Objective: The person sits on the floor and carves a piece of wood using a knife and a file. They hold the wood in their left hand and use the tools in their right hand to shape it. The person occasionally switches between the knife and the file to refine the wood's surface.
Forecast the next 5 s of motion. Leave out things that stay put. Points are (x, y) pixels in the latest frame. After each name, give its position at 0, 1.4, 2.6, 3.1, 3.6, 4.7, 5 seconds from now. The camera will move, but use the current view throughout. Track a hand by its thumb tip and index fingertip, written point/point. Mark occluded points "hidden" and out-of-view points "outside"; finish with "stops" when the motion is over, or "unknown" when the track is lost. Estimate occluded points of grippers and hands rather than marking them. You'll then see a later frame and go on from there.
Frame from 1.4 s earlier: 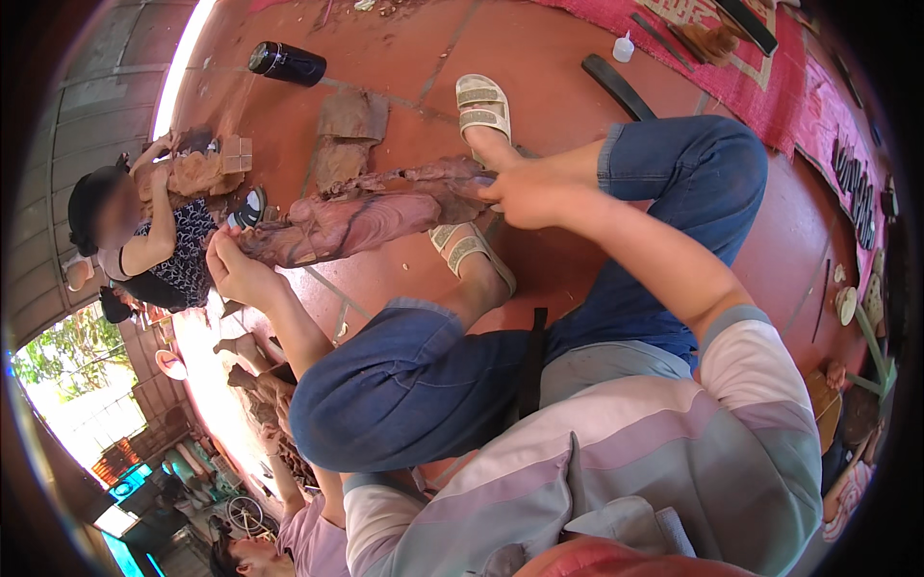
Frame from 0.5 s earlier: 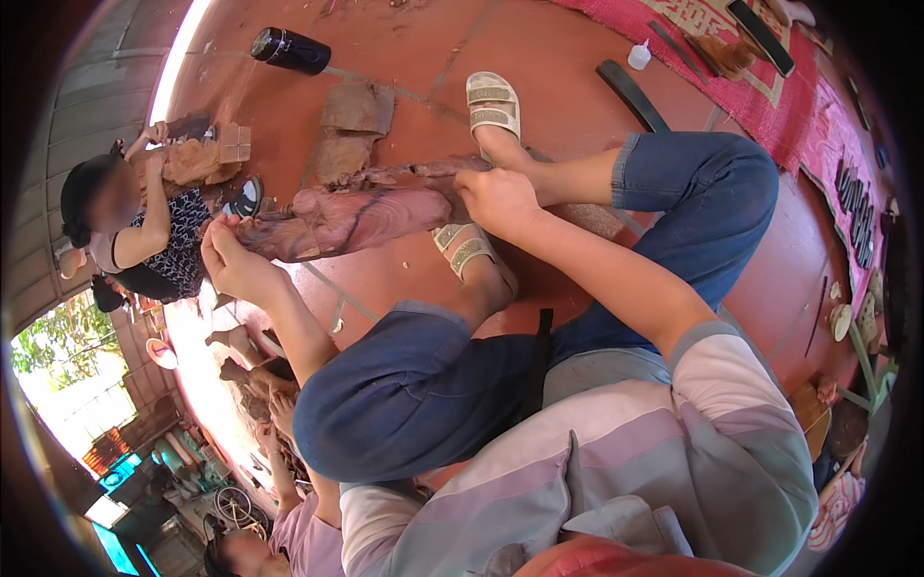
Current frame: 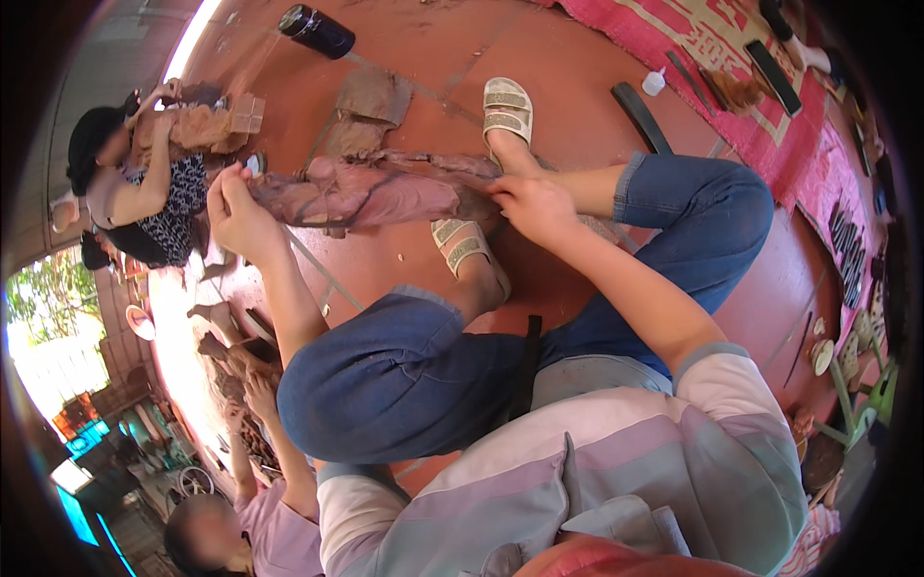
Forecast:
carved reddish wooden statue: (372, 196) (369, 192) (382, 187) (421, 121) (440, 130) (356, 187) (360, 185)
small thin file tool: (485, 192) (489, 182) (534, 180) (606, 152) hidden (486, 171) (442, 190)
left hand: (227, 175)/(235, 165) (234, 170)/(242, 160) (226, 168)/(235, 155) (319, 34)/(315, 35) (338, 27)/(336, 26) (238, 161)/(242, 152) (236, 159)/(238, 147)
right hand: (499, 197)/(496, 191) (501, 204)/(480, 186) (552, 197)/(545, 187) (613, 158)/(604, 143) (598, 161)/(584, 150) (510, 169)/(503, 159) (468, 182)/(457, 179)

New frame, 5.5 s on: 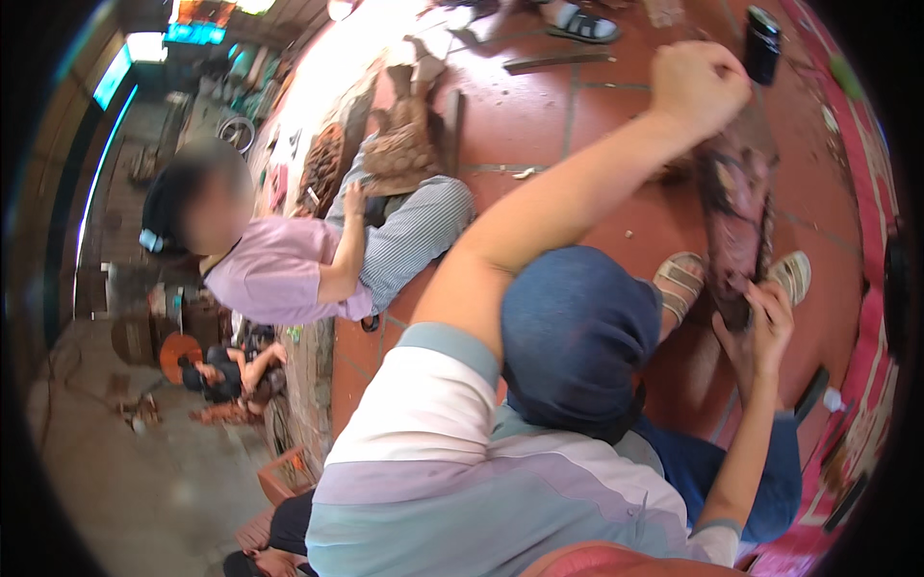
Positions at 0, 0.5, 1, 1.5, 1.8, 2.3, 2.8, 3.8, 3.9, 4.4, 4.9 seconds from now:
carved reddish wooden statue: (736, 209) (729, 203) (732, 216) (718, 211) (714, 208) (713, 210) (715, 211) (718, 203) (717, 197) (723, 214) (725, 202)
small thin file tool: (742, 284) (751, 287) (750, 285) (749, 282) (744, 284) (758, 296) (761, 293) (741, 280) (721, 271) (746, 293) (741, 275)
left hand: (733, 76)/(733, 75) (727, 76)/(732, 82) (726, 82)/(727, 81) (692, 64)/(701, 64) (685, 63)/(695, 63) (682, 61)/(692, 62) (686, 63)/(696, 63) (691, 64)/(700, 64) (693, 66)/(703, 66) (710, 76)/(712, 76) (717, 79)/(719, 82)
right hand: (746, 296)/(747, 285) (757, 301)/(759, 292) (758, 311)/(759, 304) (753, 303)/(754, 299) (750, 297)/(751, 294) (764, 312)/(768, 305) (762, 306)/(766, 297) (749, 299)/(752, 292) (738, 291)/(740, 283) (752, 305)/(753, 298) (750, 293)/(753, 288)

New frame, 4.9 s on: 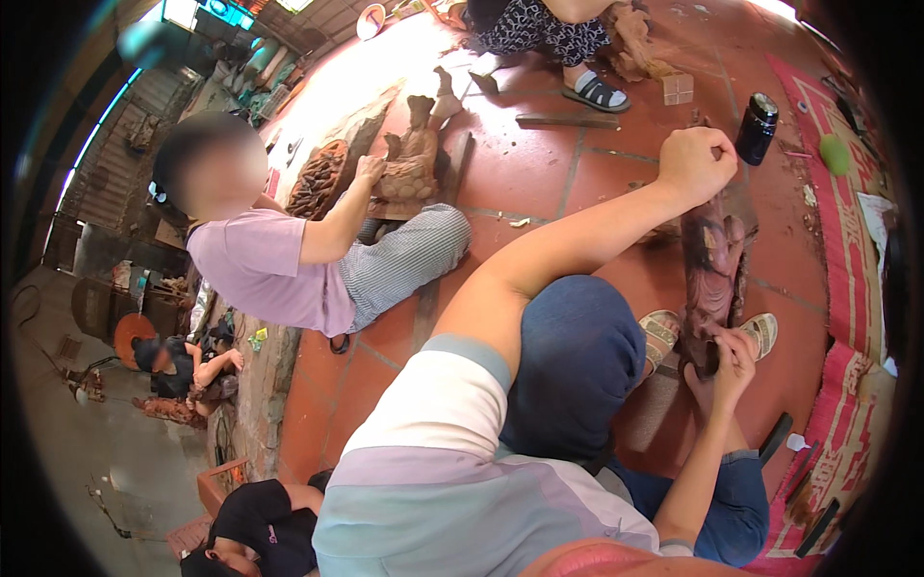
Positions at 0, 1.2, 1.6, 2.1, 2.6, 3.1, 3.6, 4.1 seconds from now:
small thin file tool: (715, 330) (705, 332) (711, 335) (736, 350) (715, 331) (731, 347) (742, 360) (753, 350)
left hand: (727, 157)/(727, 160) (701, 144)/(708, 145) (703, 146)/(711, 147) (698, 142)/(707, 143) (704, 144)/(711, 146) (734, 161)/(735, 163) stops
right hand: (721, 346)/(725, 343) (716, 352)/(721, 342) (716, 357)/(719, 353) (734, 364)/(738, 350) (731, 361)/(731, 348) (748, 376)/(749, 366) (754, 373)/(754, 365) (757, 369)/(757, 360)

